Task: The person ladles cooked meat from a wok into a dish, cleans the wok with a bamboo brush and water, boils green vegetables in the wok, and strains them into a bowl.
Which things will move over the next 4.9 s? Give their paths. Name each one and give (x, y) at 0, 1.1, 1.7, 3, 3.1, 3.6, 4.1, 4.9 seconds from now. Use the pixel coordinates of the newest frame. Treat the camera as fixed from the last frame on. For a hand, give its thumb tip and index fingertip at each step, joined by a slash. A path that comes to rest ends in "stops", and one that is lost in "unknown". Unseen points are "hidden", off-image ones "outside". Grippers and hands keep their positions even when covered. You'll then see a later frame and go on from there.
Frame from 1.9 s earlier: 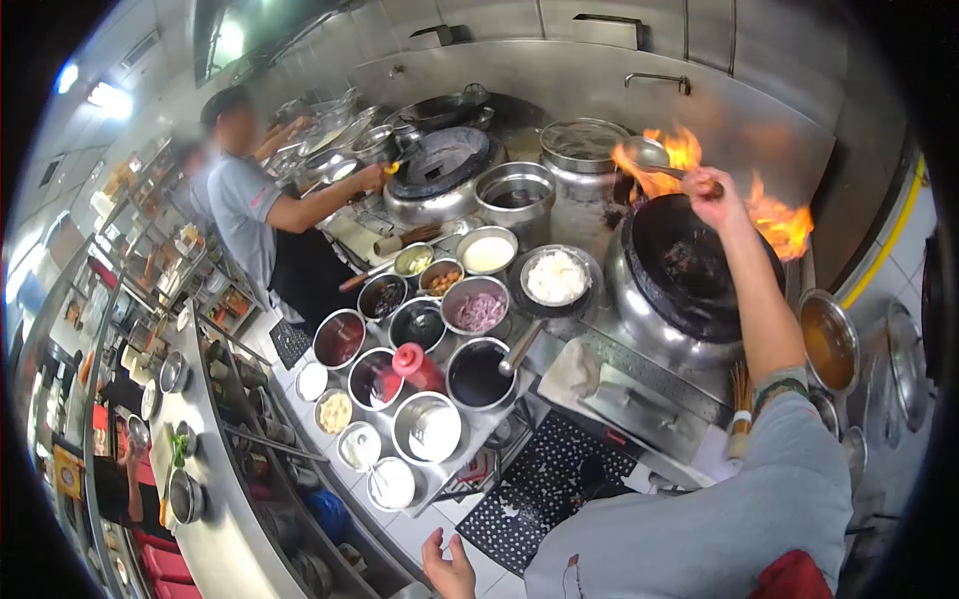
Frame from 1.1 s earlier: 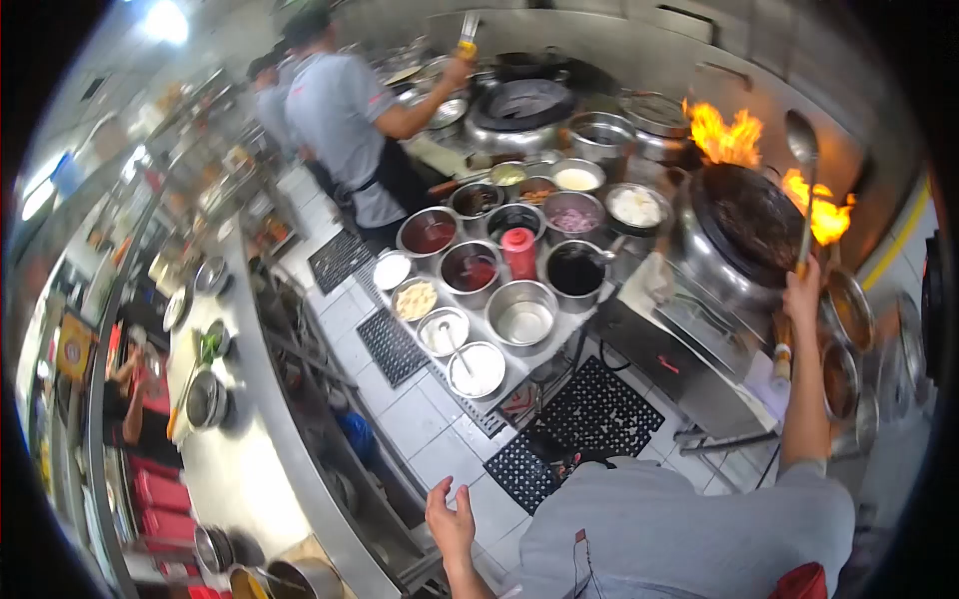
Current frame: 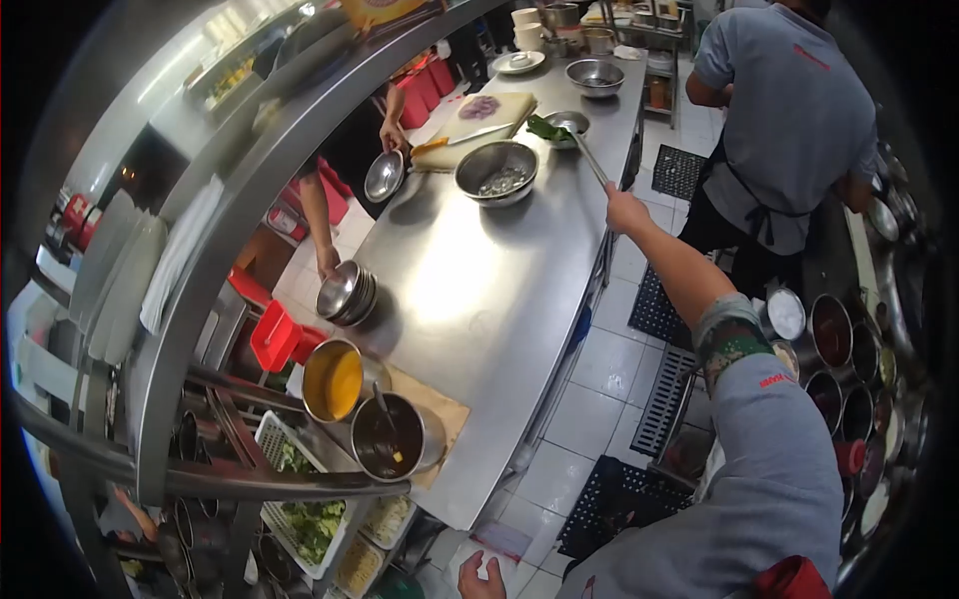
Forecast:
long steel ladle with wooden handle: (587, 154) (578, 561) hidden hidden hidden hidden hidden hidden
small steel bowl: (565, 130) (489, 447) hidden (758, 387) (623, 380) hidden hidden hidden
bunch of leafy green vegetables: (547, 130) (483, 490) hidden hidden hidden hidden hidden hidden
left hand: (494, 561)/(480, 554) (473, 503)/(482, 493) unknown
right hand: (616, 209)/(614, 190) outside unknown

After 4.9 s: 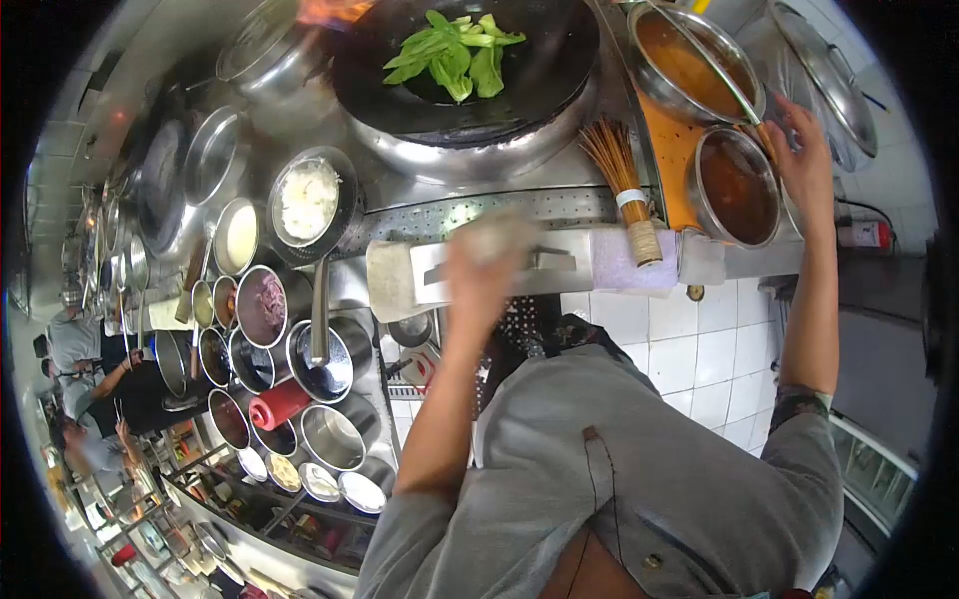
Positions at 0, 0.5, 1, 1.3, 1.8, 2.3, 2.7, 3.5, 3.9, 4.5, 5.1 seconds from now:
beige folded cloth: (494, 240) (582, 308) (390, 271) (394, 267) (392, 270) (392, 281) stops
steel dish of white rice: (306, 201) (306, 201) (306, 201) (306, 201) (306, 201) (306, 201) (307, 200) (568, 329) (829, 300) (822, 231) hidden
left hand: (508, 255)/(498, 231) (582, 320)/(568, 301) (396, 287)/(386, 282) (417, 277)/(398, 277) (420, 279)/(392, 280) (421, 323)/(381, 324) (437, 443)/(430, 443) (477, 391)/(469, 381) (563, 374)/(548, 365) (579, 416)/(572, 407) (585, 502)/(586, 500)
right hand: (772, 122)/(775, 93) (440, 143)/(440, 124) (462, 160)/(463, 162) (451, 151)/(452, 146) (545, 317)/(539, 309) (411, 280)/(411, 276) (331, 206)/(340, 206) (633, 355)/(629, 355) (824, 332)/(821, 332) (822, 294)/(807, 294) (643, 350)/(641, 351)

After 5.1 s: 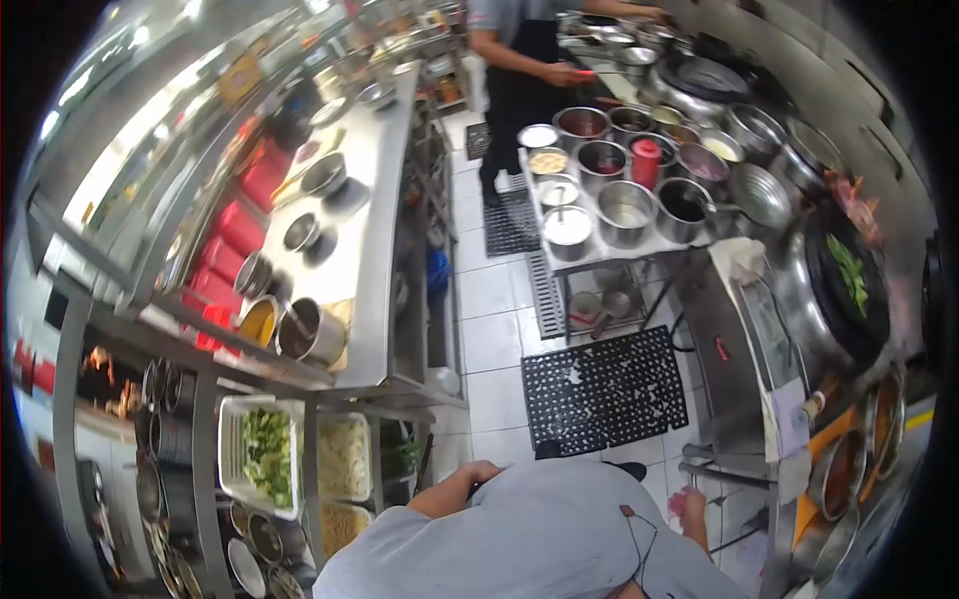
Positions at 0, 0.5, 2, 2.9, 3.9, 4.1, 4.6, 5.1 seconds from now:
left hand: (510, 475)/(501, 477) (506, 493)/(509, 494) (469, 500)/(460, 492) (176, 222)/(164, 199) (191, 207)/(170, 189) (198, 208)/(176, 189) (195, 216)/(167, 195) (193, 213)/(162, 201)
right hand: (684, 489)/(681, 488) (625, 465)/(624, 469) (600, 430)/(600, 430) (644, 484)/(642, 488) (630, 416)/(629, 421) (600, 392)/(601, 397) (569, 363)/(573, 365) (579, 329)/(583, 333)

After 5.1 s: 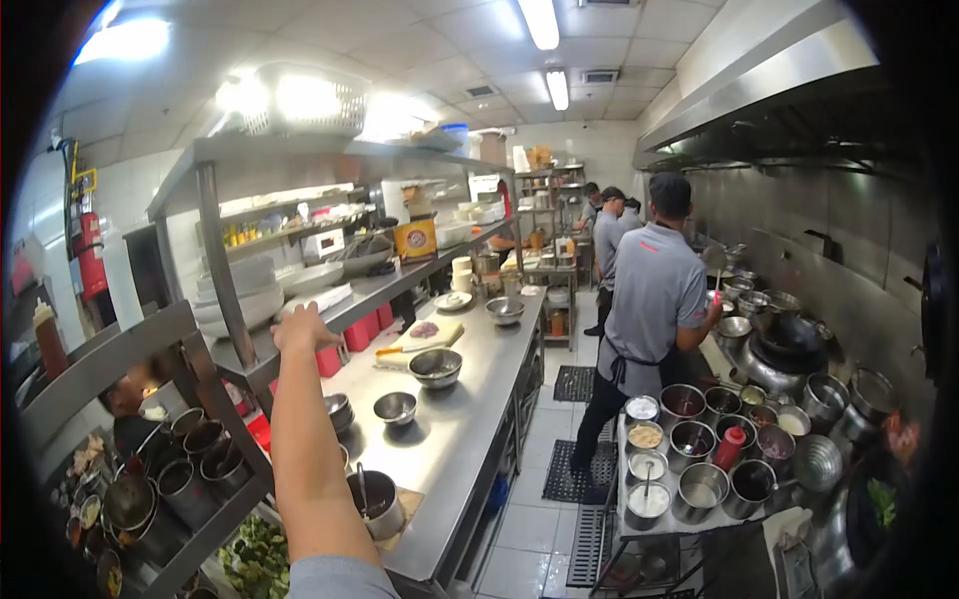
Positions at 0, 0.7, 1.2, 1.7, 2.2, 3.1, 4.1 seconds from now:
small dark object: hidden hidden hidden hidden (372, 279) (412, 249) hidden
right hand: (633, 589)/(634, 592) (623, 578)/(626, 584) (473, 389)/(470, 377) (372, 275)/(376, 274) (391, 295)/(378, 272) (425, 254)/(423, 253) (402, 86)/(413, 90)

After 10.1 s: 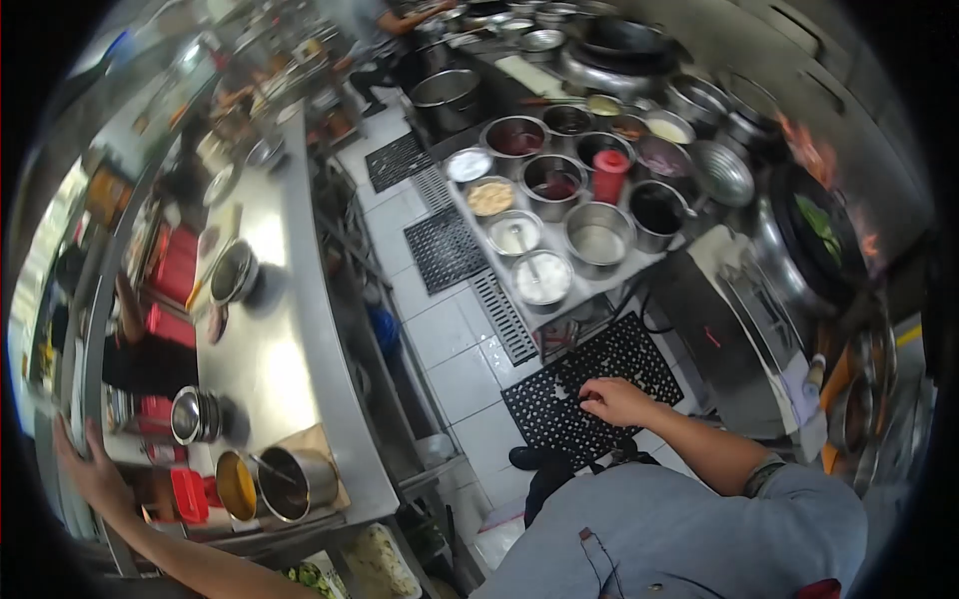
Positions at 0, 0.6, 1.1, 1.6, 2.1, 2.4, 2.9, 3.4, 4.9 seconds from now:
long steel ladle with wooden handle: hidden (898, 368) (898, 368) (888, 347) (874, 186) (804, 104) (815, 104) (826, 129) (812, 109)
perforated steel strainer with handle: (724, 174) (724, 174) (724, 174) (724, 174) (724, 174) (722, 171) (738, 174) (754, 161) (724, 174)
left hand: (91, 428)/(67, 415) (608, 468)/(596, 465) (600, 448)/(589, 444) (528, 487)/(521, 491) (707, 265)/(698, 247) (711, 207)/(705, 194) (740, 202)/(741, 208) (738, 173)/(738, 173) (700, 215)/(690, 202)
right hand: (586, 410)/(586, 399) (778, 434)/(775, 425) (820, 249)/(829, 232) (880, 403)/(883, 404) (885, 247)/(884, 242) (805, 137)/(805, 137) (822, 114)/(823, 118) (839, 161)/(837, 164) (818, 118)/(822, 120)

